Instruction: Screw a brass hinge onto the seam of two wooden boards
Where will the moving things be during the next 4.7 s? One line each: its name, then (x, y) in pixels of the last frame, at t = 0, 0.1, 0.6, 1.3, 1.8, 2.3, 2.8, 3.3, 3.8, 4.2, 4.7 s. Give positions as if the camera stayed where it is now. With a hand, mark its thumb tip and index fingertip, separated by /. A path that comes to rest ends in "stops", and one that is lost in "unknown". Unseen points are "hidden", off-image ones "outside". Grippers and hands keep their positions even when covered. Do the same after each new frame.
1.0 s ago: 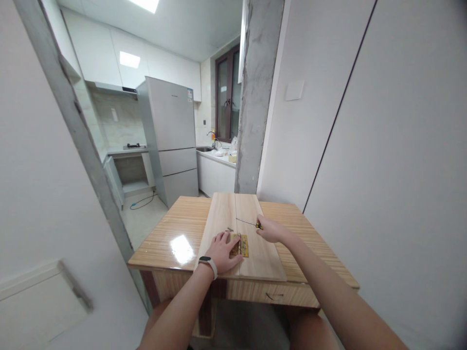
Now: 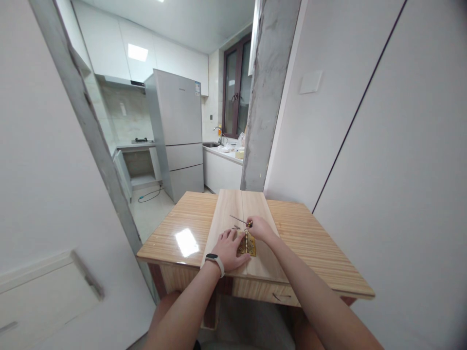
yellow and black screwdriver: (247, 223) (246, 220) (242, 220) (259, 219) (253, 224) (251, 224) (253, 224) (248, 228) (244, 229) stops
right hand: (250, 230)/(247, 228) (249, 226)/(246, 225) (242, 227)/(242, 226) (259, 214)/(264, 209) (249, 223)/(252, 220) (245, 222)/(252, 223) (247, 219)/(256, 225) (240, 226)/(249, 229) (239, 229)/(243, 232) (239, 233)/(239, 233) (242, 233)/(238, 231)

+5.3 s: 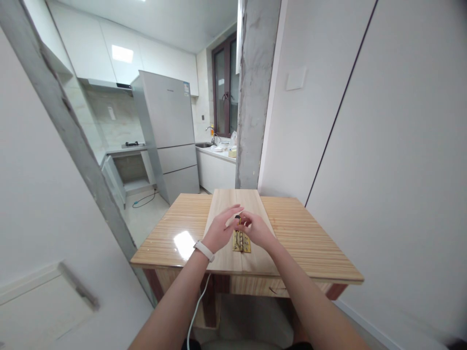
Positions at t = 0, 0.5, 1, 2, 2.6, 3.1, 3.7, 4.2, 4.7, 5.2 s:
right hand: (236, 226)/(237, 224) (237, 256)/(238, 234) stops

